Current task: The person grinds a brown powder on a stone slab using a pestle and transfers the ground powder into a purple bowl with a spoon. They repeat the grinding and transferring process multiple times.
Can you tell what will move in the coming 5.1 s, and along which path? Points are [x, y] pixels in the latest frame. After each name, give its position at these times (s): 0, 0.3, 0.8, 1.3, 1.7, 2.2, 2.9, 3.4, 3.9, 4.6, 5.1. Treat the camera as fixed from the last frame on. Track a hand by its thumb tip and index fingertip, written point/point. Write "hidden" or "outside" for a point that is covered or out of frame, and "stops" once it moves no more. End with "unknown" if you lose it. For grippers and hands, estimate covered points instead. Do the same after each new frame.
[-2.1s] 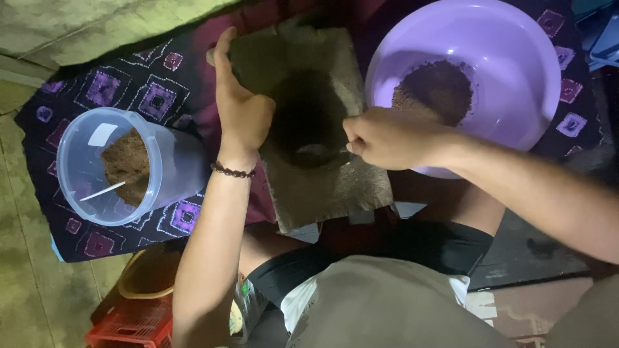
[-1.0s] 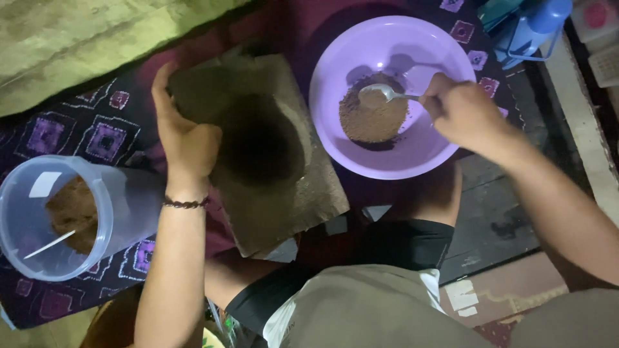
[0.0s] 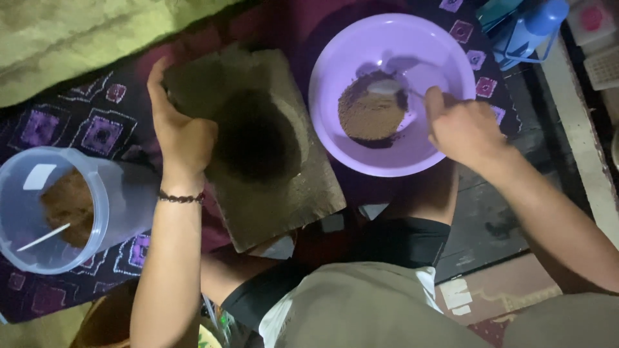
metal spoon: [399, 89] [395, 86] [272, 114] [274, 133] [276, 147] hidden hidden hidden [274, 173] [313, 123] [398, 89]
left hand: [210, 126]/[170, 59] [209, 124]/[166, 62] [201, 127]/[163, 64] [199, 129]/[160, 66] [201, 127]/[159, 65] [198, 130]/[160, 66] [202, 126]/[164, 63] [205, 126]/[167, 63] [205, 127]/[164, 63] [207, 124]/[162, 67] [210, 131]/[169, 64]
right hand: [434, 125]/[437, 97] [436, 114]/[441, 99] [293, 128]/[297, 126] [314, 134]/[299, 120] [321, 152]/[297, 139] [301, 139]/[292, 143] [300, 129]/[289, 136] [306, 156]/[304, 165] [298, 160]/[312, 165] [352, 114]/[351, 120] [428, 93]/[425, 87]

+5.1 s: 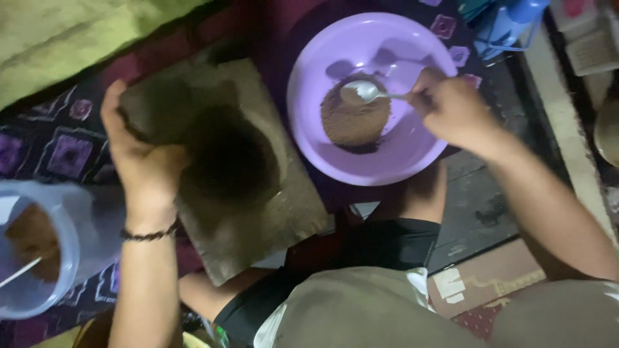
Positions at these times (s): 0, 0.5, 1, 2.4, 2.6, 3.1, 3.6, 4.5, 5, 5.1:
metal spoon: [380, 94] [386, 89] [371, 93] [250, 191] [251, 186] [342, 108] [389, 86] hidden hidden hidden
left hand: [180, 153]/[125, 86] [178, 154]/[126, 83] [179, 154]/[122, 83] [164, 155]/[114, 86] [167, 149]/[119, 87] [180, 125]/[119, 90] [176, 158]/[122, 89] [175, 143]/[124, 84] [171, 150]/[121, 85] [171, 149]/[120, 87]
right hand: [411, 98]/[407, 90] [441, 116]/[430, 112] [399, 96]/[402, 99] [276, 181]/[290, 183] [278, 173]/[288, 175] [379, 104]/[389, 109] [433, 111]/[420, 109] [263, 121]/[258, 140] [290, 129]/[280, 134] [288, 138]/[281, 145]

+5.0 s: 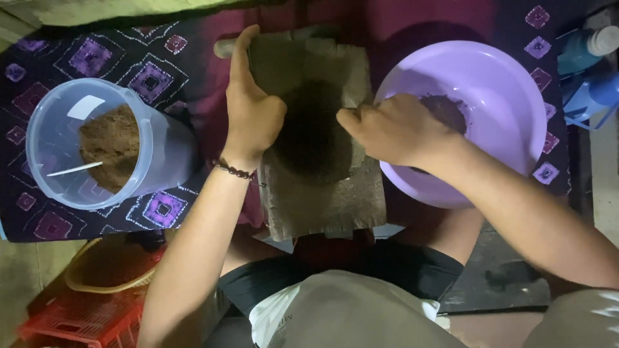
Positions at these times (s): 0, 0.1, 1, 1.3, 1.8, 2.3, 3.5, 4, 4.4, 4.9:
metal spoon: hidden hidden [325, 170] [359, 154] [466, 119] [316, 105] [329, 142] [330, 143] [316, 112] [319, 132]
left hand: [273, 104]/[259, 30] [274, 103]/[258, 31] [277, 103]/[262, 29] [284, 98]/[262, 30] [285, 106]/[273, 25] [279, 105]/[262, 25] [279, 98]/[265, 23] [274, 101]/[257, 26] [276, 106]/[265, 24] [278, 103]/[266, 22]
right hand: [375, 124]/[366, 126] [370, 131]/[360, 136] [352, 168]/[364, 177] [403, 157]/[399, 162] [497, 151]/[511, 154] [359, 117]/[358, 128] [356, 141]/[369, 154] [356, 145]/[375, 153] [367, 121]/[357, 123] [346, 132]/[355, 131]

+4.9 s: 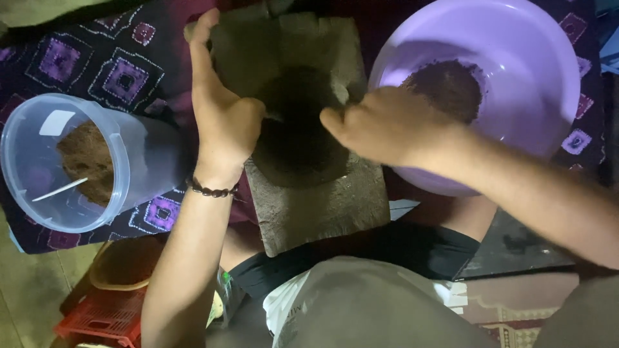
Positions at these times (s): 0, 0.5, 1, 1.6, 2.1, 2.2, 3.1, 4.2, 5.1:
metal spoon: [305, 130] [310, 150] [316, 170] [469, 110] [472, 98] [473, 100] [512, 57] [291, 120] [285, 121]
rectangular block mortar: [298, 130] [299, 132] [299, 135] [275, 144] [253, 142] [259, 143] [257, 145] [257, 148] [286, 119]
left hand: [251, 108]/[218, 13] [253, 106]/[221, 18] [252, 115]/[215, 19] [228, 120]/[191, 37] [215, 132]/[167, 49] [213, 130]/[165, 48] [210, 128]/[162, 50] [203, 128]/[155, 54] [311, 270]/[196, 294]
right hand: [337, 127]/[347, 124] [336, 158]/[353, 164] [350, 172]/[361, 179] [514, 131]/[519, 141] [519, 158]/[510, 146] [516, 159]/[511, 155] [566, 93]/[562, 96] [280, 103]/[287, 90] [318, 18]/[311, 8]

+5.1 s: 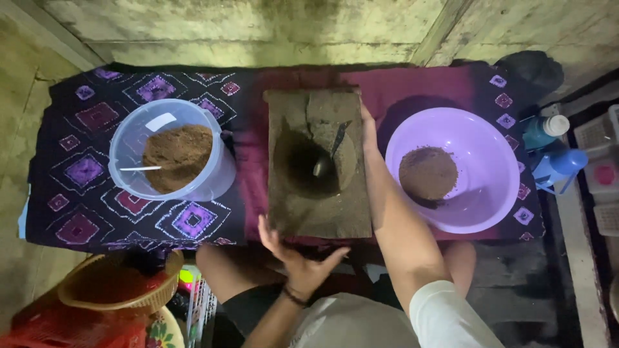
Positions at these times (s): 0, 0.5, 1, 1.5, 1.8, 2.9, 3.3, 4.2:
left hand: [347, 249]/[273, 233] [362, 239]/[300, 218] [380, 238]/[337, 190] [374, 238]/[344, 187] [370, 237]/[345, 184] [363, 177]/[350, 172] [362, 173]/[351, 171] [336, 209]/[334, 205]
right hand: [359, 101]/[352, 96] [365, 110]/[358, 101] [366, 106]/[360, 97] [357, 60]/[335, 65] [308, 120]/[292, 88] [302, 105]/[267, 98] [299, 130]/[265, 111] [315, 129]/[293, 102]

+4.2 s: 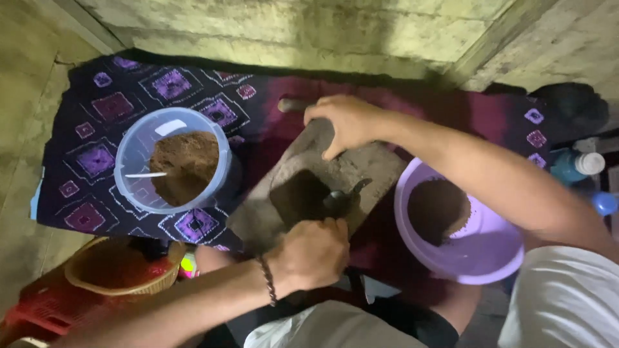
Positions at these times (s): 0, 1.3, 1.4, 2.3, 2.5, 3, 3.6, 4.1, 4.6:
rectangular block mortar: [315, 191] [325, 190] [324, 193] [327, 192] [322, 194] [325, 194] [327, 185] stops
left hand: [336, 248]/[335, 243] [302, 237]/[303, 235] [303, 251]/[299, 231] [291, 166]/[274, 136] [259, 179]/[242, 151] [282, 213]/[264, 163] [254, 229]/[251, 205] [251, 215]/[246, 202] [247, 217]/[244, 210]
right hand: [326, 162]/[306, 128] [355, 179]/[373, 148] [357, 178]/[373, 147] [367, 158]/[378, 144] [368, 157]/[377, 145] [369, 165]/[381, 151] [393, 183]/[408, 165] [352, 270]/[352, 247] [356, 272]/[358, 248]

